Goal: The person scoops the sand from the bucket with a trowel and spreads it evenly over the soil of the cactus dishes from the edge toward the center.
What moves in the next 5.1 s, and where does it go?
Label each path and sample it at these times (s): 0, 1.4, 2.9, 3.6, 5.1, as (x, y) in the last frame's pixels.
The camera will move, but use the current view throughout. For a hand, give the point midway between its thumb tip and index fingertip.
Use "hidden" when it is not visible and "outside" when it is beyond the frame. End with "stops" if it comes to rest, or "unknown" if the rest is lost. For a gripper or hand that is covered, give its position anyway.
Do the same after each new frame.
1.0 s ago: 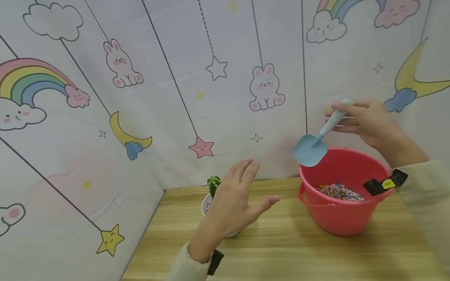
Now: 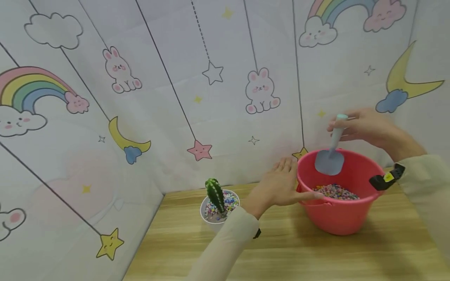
light blue plastic trowel: (333, 151) (326, 174) (329, 181) (331, 178) (339, 151)
right hand: (323, 126) (312, 156) (313, 168) (318, 157) (343, 132)

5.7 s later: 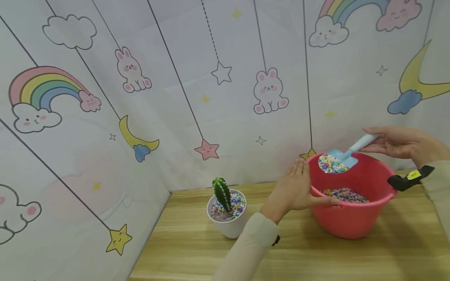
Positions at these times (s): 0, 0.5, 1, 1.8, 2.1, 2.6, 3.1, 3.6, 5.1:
light blue plastic trowel: (349, 153) (350, 154) (349, 154) (347, 154) (340, 153) (325, 151) (307, 155) (288, 160) (254, 178)
left hand: (315, 177) (311, 175) (273, 169) (213, 184) (209, 191) (212, 200) (216, 202) stops
right hand: (354, 132) (356, 133) (355, 133) (354, 132) (347, 131) (329, 130) (310, 134) (292, 140) (258, 157)

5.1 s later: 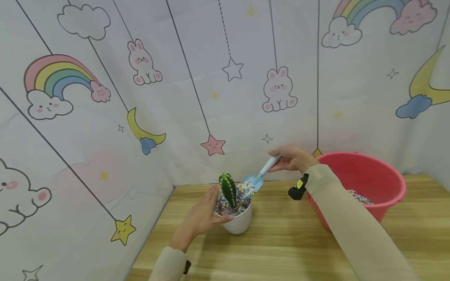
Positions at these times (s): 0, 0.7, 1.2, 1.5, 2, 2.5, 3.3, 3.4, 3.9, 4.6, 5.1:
right hand: (265, 155) (260, 155) (261, 154) (264, 153) (266, 152) (267, 151) (265, 151) (265, 150) (264, 149) (259, 150) (259, 148)

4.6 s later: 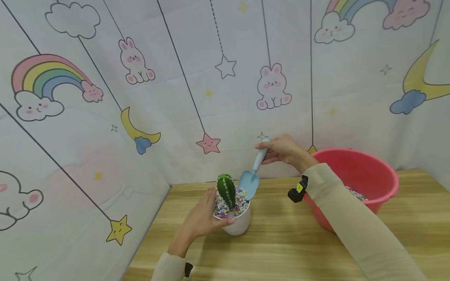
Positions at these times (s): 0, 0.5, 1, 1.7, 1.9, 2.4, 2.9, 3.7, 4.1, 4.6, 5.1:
light blue plastic trowel: (254, 172) (256, 169) (258, 166) (281, 153) (298, 149) (339, 147) (346, 152) (340, 162) (339, 170) (340, 174) (340, 178)
left hand: (221, 201) (221, 202) (220, 201) (207, 182) (216, 180) (286, 178) (311, 177) (319, 174) stops
right hand: (253, 149) (253, 146) (255, 141) (284, 123) (301, 117) (338, 114) (336, 125) (322, 149) (322, 157) stops

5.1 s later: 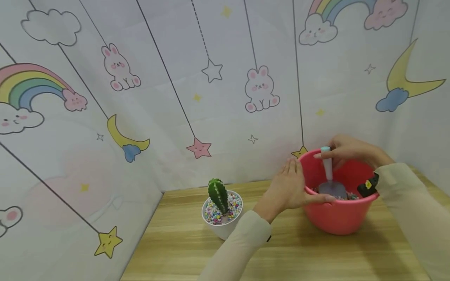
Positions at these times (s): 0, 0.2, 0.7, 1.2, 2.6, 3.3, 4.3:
light blue plastic trowel: (330, 177) (331, 181) (330, 182) (330, 181) (334, 166) (341, 149) (343, 151)
right hand: (313, 160) (312, 164) (314, 167) (313, 164) (333, 143) (347, 129) (350, 129)

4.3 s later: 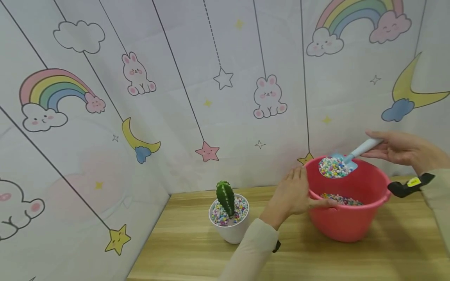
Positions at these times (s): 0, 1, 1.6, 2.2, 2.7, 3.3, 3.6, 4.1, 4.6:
light blue plastic trowel: (349, 158) (348, 160) (347, 158) (335, 156) (315, 158) (293, 161) (282, 164) (267, 170) (258, 179)
left hand: (313, 181) (252, 199) (220, 209) stops
right hand: (356, 136) (355, 138) (354, 136) (341, 136) (321, 137) (298, 141) (288, 144) (274, 150) (264, 156)

